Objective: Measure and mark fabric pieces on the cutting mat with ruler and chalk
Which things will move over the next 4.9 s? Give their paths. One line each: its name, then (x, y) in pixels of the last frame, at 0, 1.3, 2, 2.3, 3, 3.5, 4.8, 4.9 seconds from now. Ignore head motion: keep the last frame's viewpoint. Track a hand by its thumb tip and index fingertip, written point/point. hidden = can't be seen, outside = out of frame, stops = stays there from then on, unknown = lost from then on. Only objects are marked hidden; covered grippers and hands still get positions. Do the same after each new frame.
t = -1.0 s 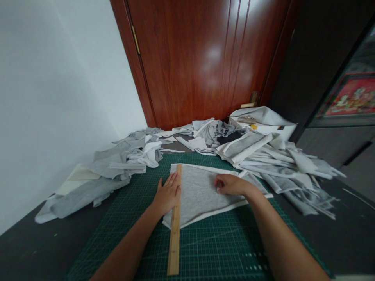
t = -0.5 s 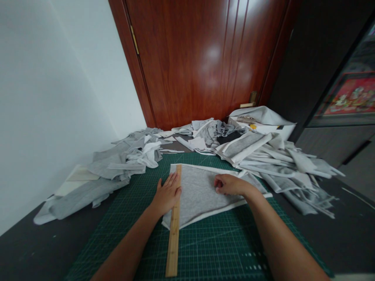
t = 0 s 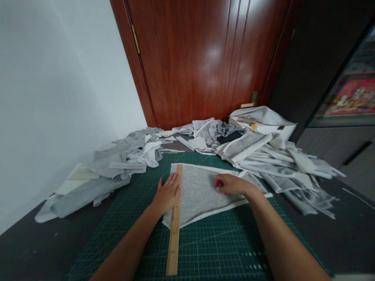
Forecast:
pink tailor's chalk: (216, 185) (185, 163) (184, 165) (184, 165) (184, 165) (184, 167) (182, 198) (182, 205)
right hand: (221, 192)/(217, 189) (187, 164)/(184, 164) (185, 165)/(183, 165) (186, 164)/(183, 163) (185, 165)/(183, 165) (185, 168)/(183, 168) (184, 199)/(180, 200) (184, 205)/(180, 205)

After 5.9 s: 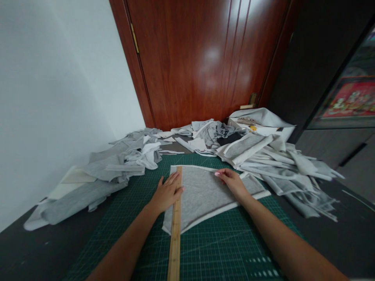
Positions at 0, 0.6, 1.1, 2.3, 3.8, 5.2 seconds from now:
wooden ruler: (176, 219) (155, 218) (144, 224) (144, 224) (144, 224) (149, 212)
pink tailor's chalk: (217, 174) (216, 175) (203, 182) (164, 179) (167, 181) (182, 184)
tapered gray fabric piece: (204, 195) (204, 195) (204, 195) (194, 198) (247, 151) (245, 152)
left hand: (180, 187)/(182, 175) (159, 187)/(171, 177) (172, 182)/(178, 176) (164, 180)/(165, 182) (166, 180)/(167, 184) (152, 179)/(153, 175)
right hand: (217, 173)/(217, 175) (215, 174)/(215, 176) (204, 182)/(205, 184) (218, 211)/(205, 188) (252, 145)/(256, 144) (181, 183)/(179, 188)

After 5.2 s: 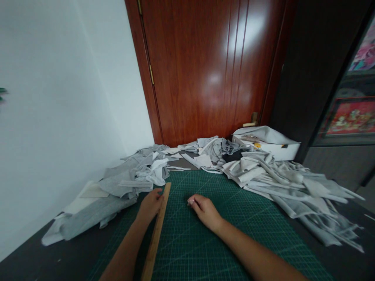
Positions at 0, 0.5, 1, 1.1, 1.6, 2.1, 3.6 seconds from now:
wooden ruler: (158, 230) (163, 226) (181, 209) (191, 197) (221, 174) stops
light gray fabric panel: (139, 183) (139, 183) (140, 183) (140, 184) (160, 188) (198, 212) (191, 206)
small gray fabric strip: hidden hidden hidden hidden (140, 191) (170, 205) (144, 208)
left hand: (162, 195)/(162, 191) (160, 190)/(161, 185) (159, 187)/(161, 183) (157, 188)/(160, 184) (179, 197)/(184, 196) (200, 208)/(204, 207) (187, 200)/(190, 200)
right hand: (190, 201)/(188, 205) (170, 247)/(161, 244) (182, 219)/(177, 222) (191, 205)/(187, 206) (223, 182)/(220, 182) (222, 179)/(218, 179) (208, 191)/(207, 190)

